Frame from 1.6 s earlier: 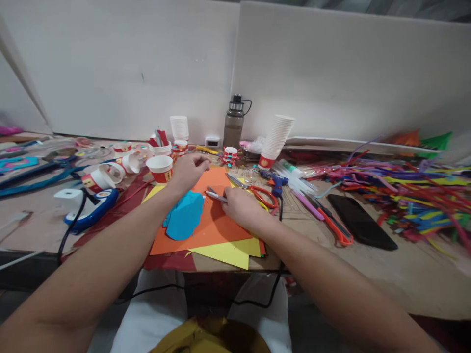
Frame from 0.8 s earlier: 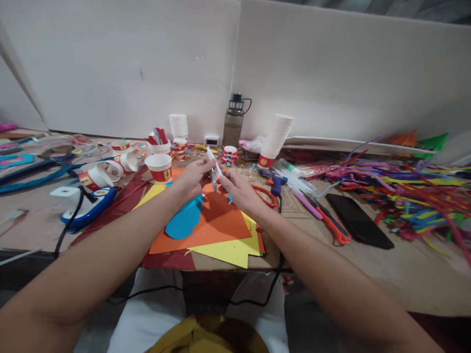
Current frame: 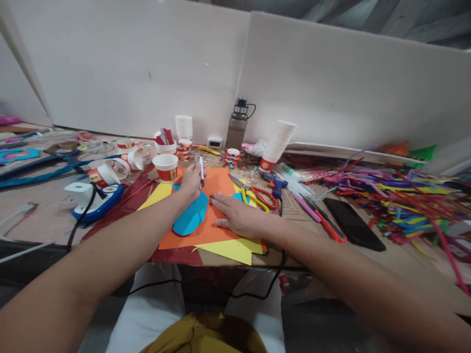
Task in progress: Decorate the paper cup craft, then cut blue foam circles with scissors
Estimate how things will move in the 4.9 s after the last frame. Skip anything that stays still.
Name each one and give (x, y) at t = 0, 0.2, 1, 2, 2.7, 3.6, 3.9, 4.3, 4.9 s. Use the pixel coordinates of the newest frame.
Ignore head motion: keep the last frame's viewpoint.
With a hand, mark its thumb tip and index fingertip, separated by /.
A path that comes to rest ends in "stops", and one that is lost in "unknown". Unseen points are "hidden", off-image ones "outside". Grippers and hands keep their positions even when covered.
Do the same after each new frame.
white marker with red cap: (202, 170) (202, 169) (210, 160) (191, 153) (229, 165) (231, 165) (228, 167) (227, 166) (233, 164)
clear gray pen: (197, 163) (197, 162) (205, 154) (184, 143) (221, 162) (222, 165) (221, 163) (218, 160) (220, 159)
small white paper scrap: (210, 204) (210, 219) (209, 249) stops
left hand: (202, 163)/(203, 168) (202, 163)/(204, 167) (211, 154)/(212, 161) (193, 134)/(196, 141) (230, 170)/(226, 173) (232, 173)/(228, 173) (229, 172)/(228, 171) (225, 172)/(226, 169) (232, 168)/(231, 169)
right hand: (213, 224)/(210, 201) (220, 244)/(207, 220) (230, 217)/(222, 222) (202, 184)/(196, 186) (244, 151)/(246, 148) (238, 158)/(238, 157) (237, 158)/(239, 160) (234, 159)/(237, 161) (242, 155)/(244, 156)

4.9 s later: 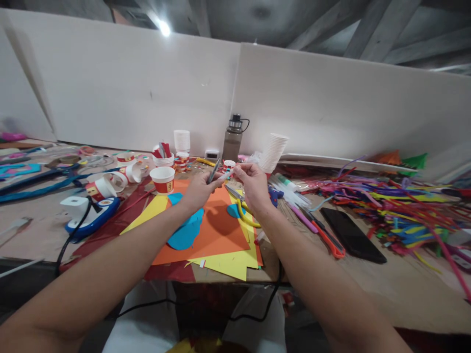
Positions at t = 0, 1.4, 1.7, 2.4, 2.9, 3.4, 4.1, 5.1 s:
white marker with red cap: (224, 176) (229, 180) (258, 186) (291, 223) (284, 218) stops
clear gray pen: (214, 171) (218, 172) (217, 172) (224, 182) (225, 185) (235, 198) (236, 227) (236, 227)
left hand: (226, 179)/(225, 180) (228, 180)/(229, 178) (225, 176)/(224, 180) (230, 185)/(224, 191) (233, 187)/(224, 193) (211, 164)/(212, 172) (201, 156)/(202, 164) (217, 172)/(217, 181)
right hand: (235, 167)/(238, 168) (230, 169)/(232, 173) (255, 167)/(255, 171) (282, 200)/(285, 203) (225, 206)/(227, 210) (241, 212)/(246, 215) (237, 206)/(229, 202) (232, 205)/(227, 200)

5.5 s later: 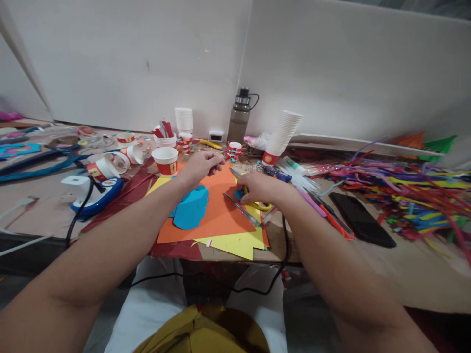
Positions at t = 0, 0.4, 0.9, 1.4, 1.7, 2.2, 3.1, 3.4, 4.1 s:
small blue foam circle: (240, 195) (236, 182) (231, 164) (228, 165) (228, 165) (229, 164) (220, 159) stops
yellow-handled scissors: (255, 199) (255, 199) (255, 199) (255, 199) (255, 199) (255, 199) (255, 199) (255, 190) (255, 184)
left hand: (224, 156)/(224, 165) (224, 155)/(224, 164) (233, 163)/(228, 166) (232, 162)/(227, 166) (232, 157)/(229, 165) (233, 161)/(228, 167) (226, 157)/(223, 154) (223, 157)/(222, 153) (220, 152)/(218, 151)
right hand: (243, 201)/(239, 193) (244, 184)/(242, 184) (235, 167)/(235, 168) (233, 166)/(236, 171) (230, 164)/(235, 172) (231, 162)/(237, 174) (256, 190)/(255, 190) (251, 182)/(252, 187) (255, 191)/(253, 180)

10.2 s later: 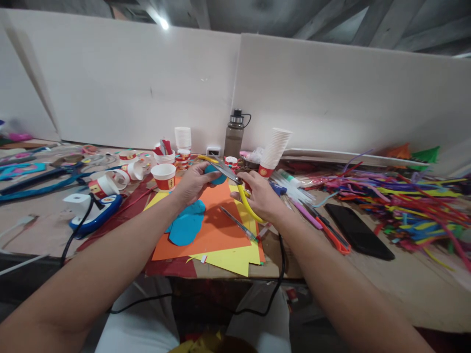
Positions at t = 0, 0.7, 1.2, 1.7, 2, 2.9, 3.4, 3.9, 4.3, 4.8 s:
yellow-handled scissors: (240, 186) (240, 187) (242, 184) (241, 187) (241, 187) (241, 187) (241, 187) (243, 185) (249, 182) (250, 180)
left hand: (223, 172)/(221, 169) (222, 173)/(220, 172) (221, 169)/(221, 168) (222, 174)/(224, 173) (221, 174)/(223, 174) (225, 178)/(226, 174) (225, 178)/(225, 174) (223, 174)/(223, 171) (226, 176)/(228, 170) (231, 182)/(228, 178)
right hand: (231, 194)/(233, 179) (230, 195)/(233, 180) (232, 194)/(236, 177) (231, 195)/(234, 178) (232, 195)/(235, 178) (232, 199)/(235, 179) (233, 199)/(235, 180) (233, 194)/(237, 175) (237, 187)/(241, 175) (237, 185)/(238, 178)

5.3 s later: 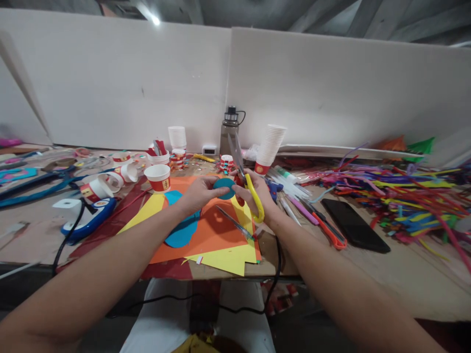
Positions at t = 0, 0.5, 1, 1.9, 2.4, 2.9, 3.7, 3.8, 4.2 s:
small blue foam circle: (224, 188) (209, 172) (211, 172) (212, 173) (211, 174) (213, 176) (210, 175) stops
yellow-handled scissors: (248, 178) (239, 181) (236, 185) (237, 186) (237, 186) (237, 186) (239, 188) (239, 187) (244, 184)
left hand: (231, 190)/(229, 191) (215, 167)/(214, 165) (217, 170)/(215, 167) (217, 171)/(215, 168) (216, 172)/(216, 171) (217, 175)/(218, 175) (218, 177)/(217, 172) (216, 175)/(214, 170) (215, 171)/(215, 165)
right hand: (230, 186)/(231, 175) (225, 189)/(231, 180) (224, 192)/(229, 178) (225, 194)/(229, 179) (227, 195)/(231, 179) (227, 195)/(232, 182) (230, 197)/(235, 182) (230, 195)/(236, 183) (232, 188)/(237, 173)

